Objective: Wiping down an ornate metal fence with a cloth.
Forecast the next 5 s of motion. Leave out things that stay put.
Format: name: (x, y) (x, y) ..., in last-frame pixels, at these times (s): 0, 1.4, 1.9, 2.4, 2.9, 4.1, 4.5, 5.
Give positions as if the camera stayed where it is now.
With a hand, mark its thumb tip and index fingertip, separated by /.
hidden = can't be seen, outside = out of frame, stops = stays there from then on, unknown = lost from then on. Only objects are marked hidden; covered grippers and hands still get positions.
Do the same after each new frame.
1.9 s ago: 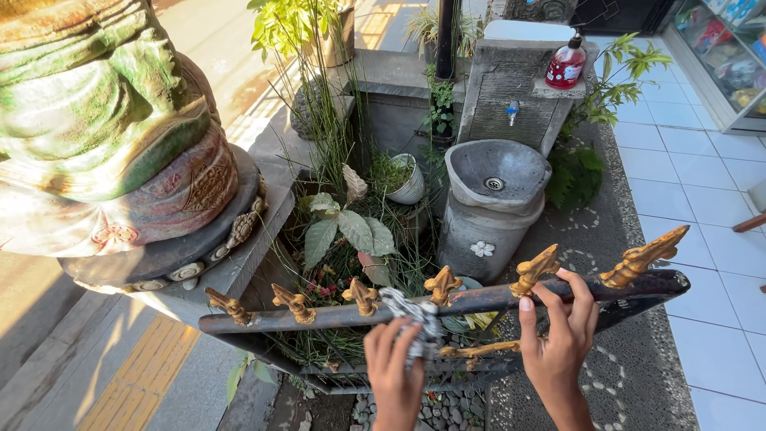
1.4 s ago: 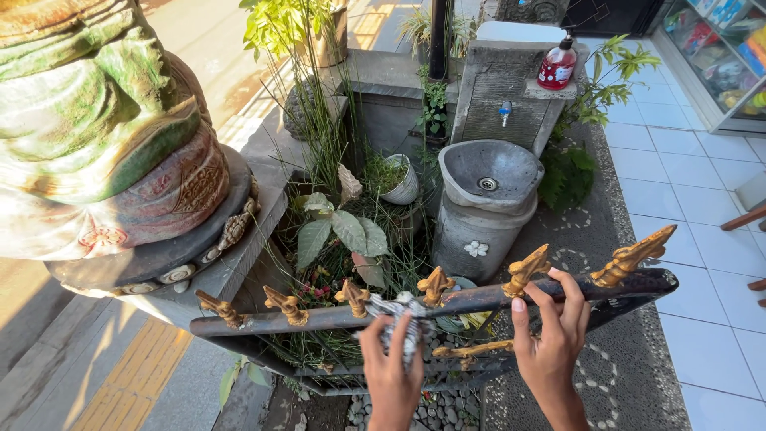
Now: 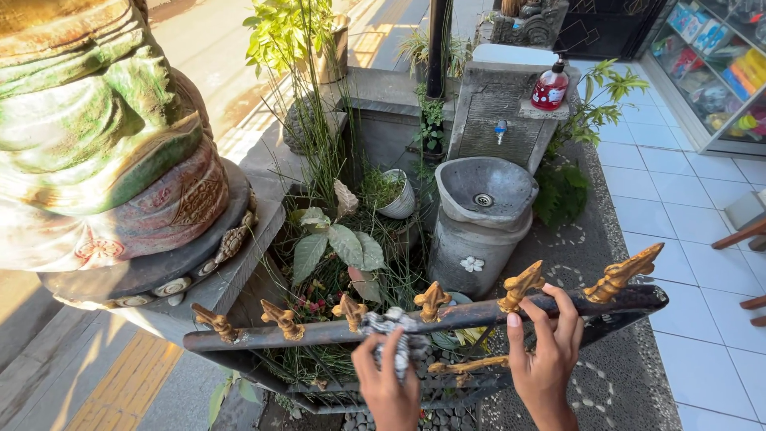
black-and-white checkered cloth: (391, 338) (404, 342) (411, 346) (393, 339) (417, 347) (405, 347) (467, 400) (486, 351)
left hand: (399, 359)/(390, 328) (410, 358)/(405, 327) (407, 368)/(401, 329) (397, 354)/(391, 320) (410, 358)/(408, 330) (405, 366)/(400, 336) (455, 387)/(454, 363) (406, 413)/(418, 376)
right hand: (511, 316)/(521, 300) (509, 316)/(519, 300) (509, 317)/(518, 300) (509, 315)/(518, 299) (511, 315)/(519, 299) (511, 315)/(519, 299) (499, 345)/(514, 326) (466, 371)/(487, 354)

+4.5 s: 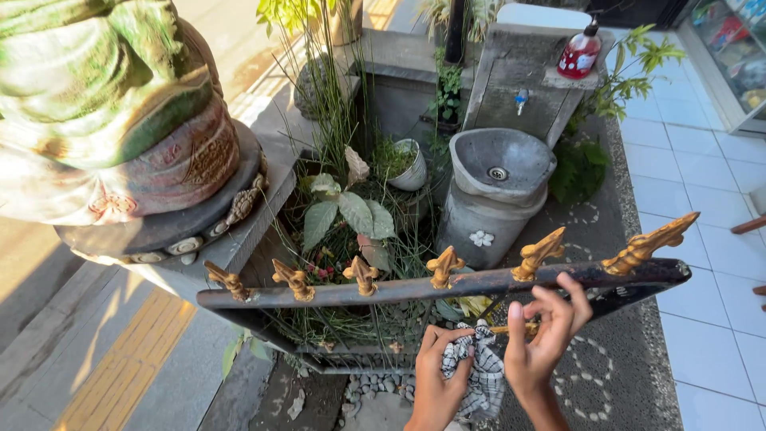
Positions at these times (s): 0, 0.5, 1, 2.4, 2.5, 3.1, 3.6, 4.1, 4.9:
black-and-white checkered cloth: (475, 369) (498, 323) (435, 318) (437, 338) (436, 336) (449, 327) (442, 330) (435, 331) (500, 319)
left hand: (463, 356)/(464, 333) (416, 377)/(429, 343) (349, 335)/(331, 319) (327, 322)/(305, 306) (328, 320)/(306, 308) (332, 320)/(307, 308) (340, 323)/(291, 296) (434, 341)/(419, 287) (451, 331)/(428, 283)
right hand: (512, 316)/(529, 299) (476, 341)/(499, 326) (414, 324)/(436, 319) (418, 335)/(442, 335) (424, 330)/(448, 330) (430, 320)/(444, 316) (429, 324)/(441, 321) (429, 332)/(441, 327) (486, 308)/(497, 306)

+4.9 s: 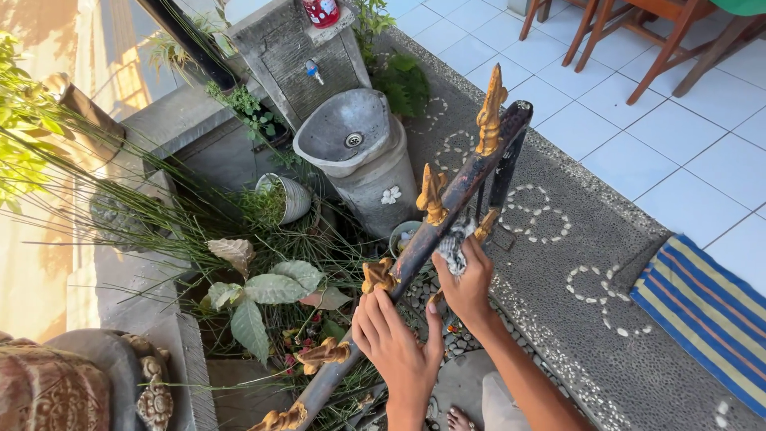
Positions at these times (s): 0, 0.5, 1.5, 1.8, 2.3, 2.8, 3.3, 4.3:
black-and-white checkered cloth: (451, 251) (450, 242) (483, 200) (465, 220) (470, 217) (471, 210) (459, 219) (489, 159)
left hand: (428, 306)/(377, 288) (426, 301)/(374, 282) (391, 302)/(364, 293) (380, 297)/(362, 288) (379, 297)/(360, 287) (378, 299)/(355, 287) (375, 300)/(350, 293) (374, 313)/(351, 309)
right hand: (435, 254)/(441, 244) (433, 252)/(439, 242) (462, 209)/(466, 201) (455, 229)/(460, 217) (454, 227)/(460, 215) (453, 218)/(455, 207) (450, 229)/(453, 221) (472, 167)/(485, 154)

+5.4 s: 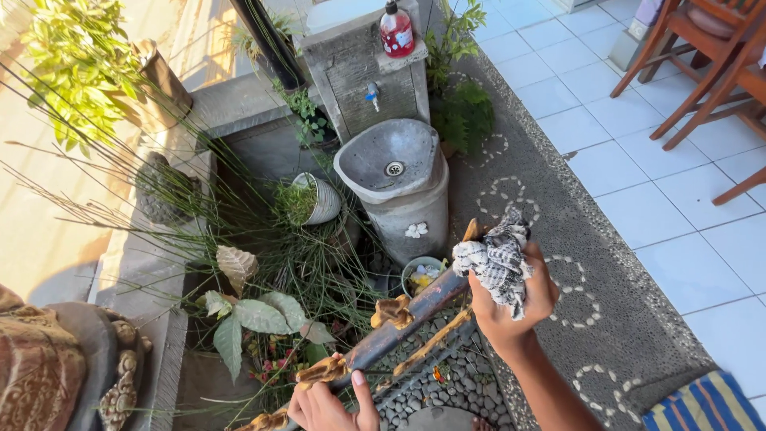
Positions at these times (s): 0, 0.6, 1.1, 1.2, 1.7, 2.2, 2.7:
black-and-white checkered cloth: (497, 260) (493, 247) (496, 249) (492, 253) (487, 250) (490, 240) (484, 256)
right hand: (478, 265)/(495, 252) (471, 250)/(492, 237) (481, 245)/(512, 237) (479, 249)/(496, 250) (471, 248)/(493, 252) (468, 236)/(493, 244) (467, 249)/(486, 254)

